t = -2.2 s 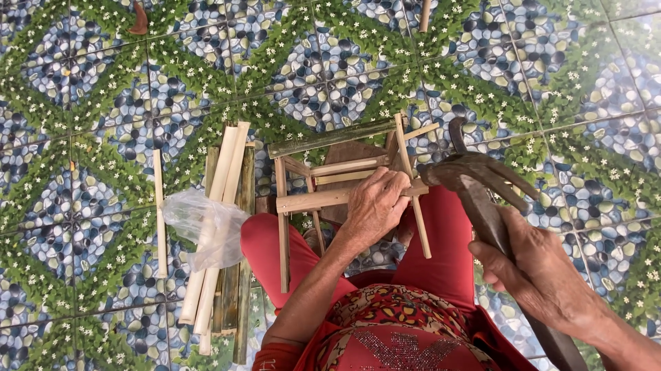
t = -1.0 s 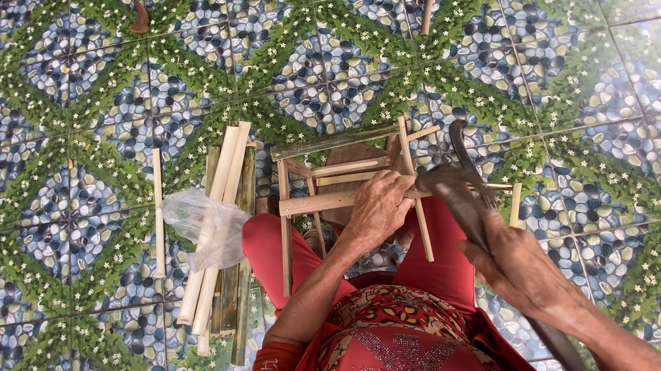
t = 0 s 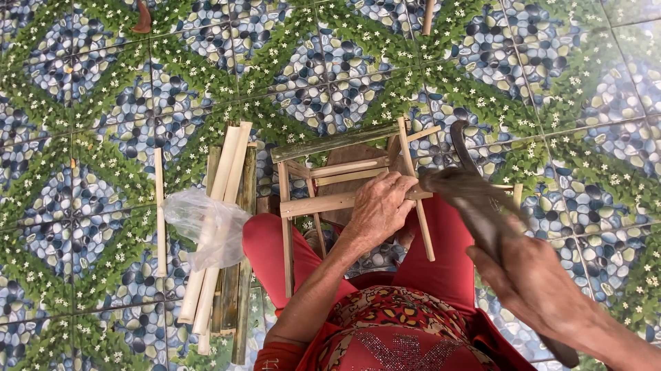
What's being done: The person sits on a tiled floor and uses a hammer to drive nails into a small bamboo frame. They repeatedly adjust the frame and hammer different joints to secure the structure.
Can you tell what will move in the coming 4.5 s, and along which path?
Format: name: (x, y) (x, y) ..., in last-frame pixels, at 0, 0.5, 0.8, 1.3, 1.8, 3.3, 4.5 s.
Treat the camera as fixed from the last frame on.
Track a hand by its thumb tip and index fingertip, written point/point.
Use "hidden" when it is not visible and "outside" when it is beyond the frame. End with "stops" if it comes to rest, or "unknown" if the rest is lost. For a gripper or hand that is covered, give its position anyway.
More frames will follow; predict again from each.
claw hammer with dark handle: (490, 229) (492, 230) (483, 232) (483, 231) (488, 224) (489, 216) (441, 189)
right hand: (479, 258)/(494, 281) (480, 258)/(495, 275) (468, 251)/(488, 249) (472, 250)/(492, 256) (474, 245)/(498, 253) (475, 231)/(480, 233) (407, 207)/(424, 183)

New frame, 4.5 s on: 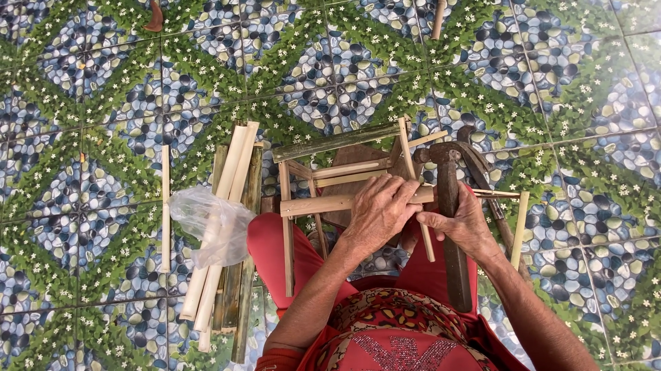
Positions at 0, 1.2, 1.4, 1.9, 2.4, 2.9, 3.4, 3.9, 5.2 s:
claw hammer with dark handle: (448, 201) (440, 198) (436, 194) (435, 192) (512, 182) (327, 229) (321, 234) (410, 234) (450, 195)
left hand: (419, 204)/(414, 184) (418, 196)/(409, 179) (418, 194)/(411, 174) (417, 195)/(411, 174) (422, 191)/(408, 173) (418, 191)/(406, 175) (417, 193)/(407, 175) (406, 186)/(405, 180) (412, 198)/(412, 179)
right hand: (412, 218)/(431, 194) (411, 205)/(420, 187) (409, 199)/(419, 180) (410, 202)/(418, 183) (483, 197)/(487, 180) (327, 251)/(323, 234) (334, 267)/(338, 249) (396, 250)/(396, 247) (427, 202)/(435, 185)

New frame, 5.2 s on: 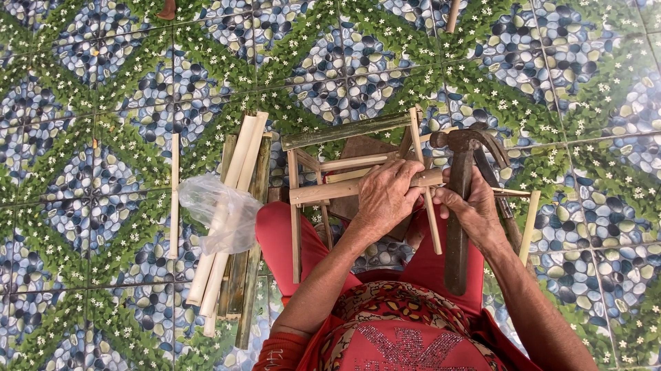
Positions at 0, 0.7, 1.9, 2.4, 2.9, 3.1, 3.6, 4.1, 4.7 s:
claw hammer with dark handle: (460, 185) (457, 192) (444, 194) (443, 195) (441, 197) (442, 198) (442, 197) (443, 196) (503, 224)
left hand: (421, 188)/(422, 168) (419, 189)/(423, 169) (423, 193)/(425, 174) (424, 190)/(424, 173) (418, 195)/(420, 178) stops
right hand: (436, 192)/(444, 176) (432, 197)/(443, 181) (416, 199)/(430, 182) (414, 201)/(425, 185) (416, 202)/(424, 190) (418, 202)/(426, 189) (421, 200)/(426, 187) (423, 201)/(430, 188) (478, 222)/(470, 186)

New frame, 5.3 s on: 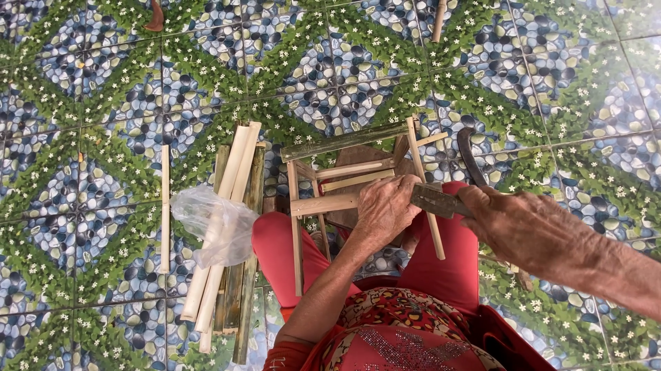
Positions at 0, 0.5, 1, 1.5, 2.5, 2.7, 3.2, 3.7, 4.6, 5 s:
claw hammer with dark handle: (470, 208) (478, 199) (482, 221) (481, 209) (520, 230) (481, 211) (481, 229) (473, 223) (472, 216) (476, 210)
right hand: (472, 220)/(467, 204) (475, 213)/(483, 200) (477, 228)/(466, 195) (470, 218)/(453, 190) (495, 237)/(497, 237) (476, 223)/(471, 201) (481, 231)/(465, 203) (460, 229)/(456, 200) (479, 220)/(451, 196) (478, 210)/(455, 190)

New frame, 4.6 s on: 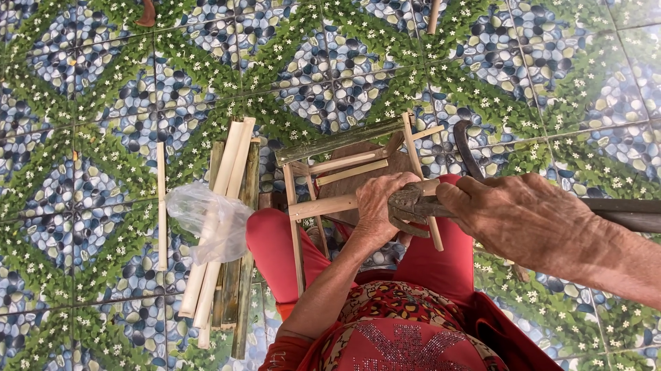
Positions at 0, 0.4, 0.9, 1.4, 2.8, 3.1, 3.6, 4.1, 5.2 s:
claw hammer with dark handle: (470, 208) (474, 202) (480, 197) (469, 175) (453, 180) (452, 181) (456, 174) (456, 176) (471, 186)
left hand: (426, 203)/(420, 187) (423, 200)/(418, 186) (434, 199)/(416, 186) (427, 203)/(418, 183) (426, 189)/(421, 180) (427, 185)/(419, 185) (426, 185)/(415, 187) (425, 182)/(417, 186) (418, 180)/(414, 183)
right hand: (477, 212)/(448, 189) (476, 203)/(453, 183) (468, 203)/(465, 193) (436, 184)/(441, 167) (420, 181)/(430, 173) (421, 183)/(430, 174) (417, 183)/(425, 168) (417, 185)/(425, 153) (445, 182)/(458, 176)

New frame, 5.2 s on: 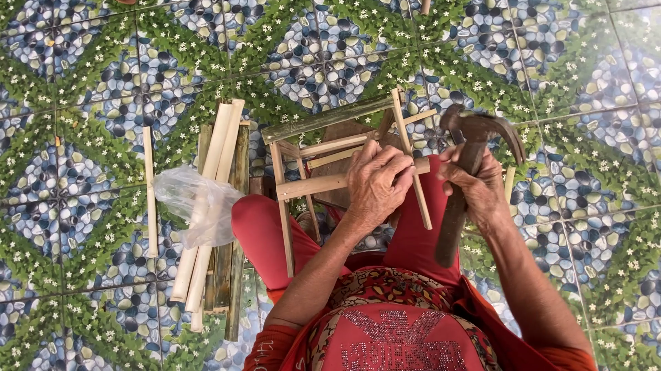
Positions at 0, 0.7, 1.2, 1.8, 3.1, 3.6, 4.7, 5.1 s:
claw hammer with dark handle: (465, 170) (417, 189) (421, 180) (432, 180) (443, 159) stops
small bamboo frame: (344, 164) (340, 165) (339, 163) (340, 163) (338, 161) (338, 154) stops
right hand: (439, 167)/(453, 160) (400, 180)/(402, 174) (404, 170)/(398, 161) (413, 170)/(409, 159) (409, 160)/(429, 151) (397, 158)/(414, 152) (395, 153)/(413, 145) (393, 156)/(406, 144)

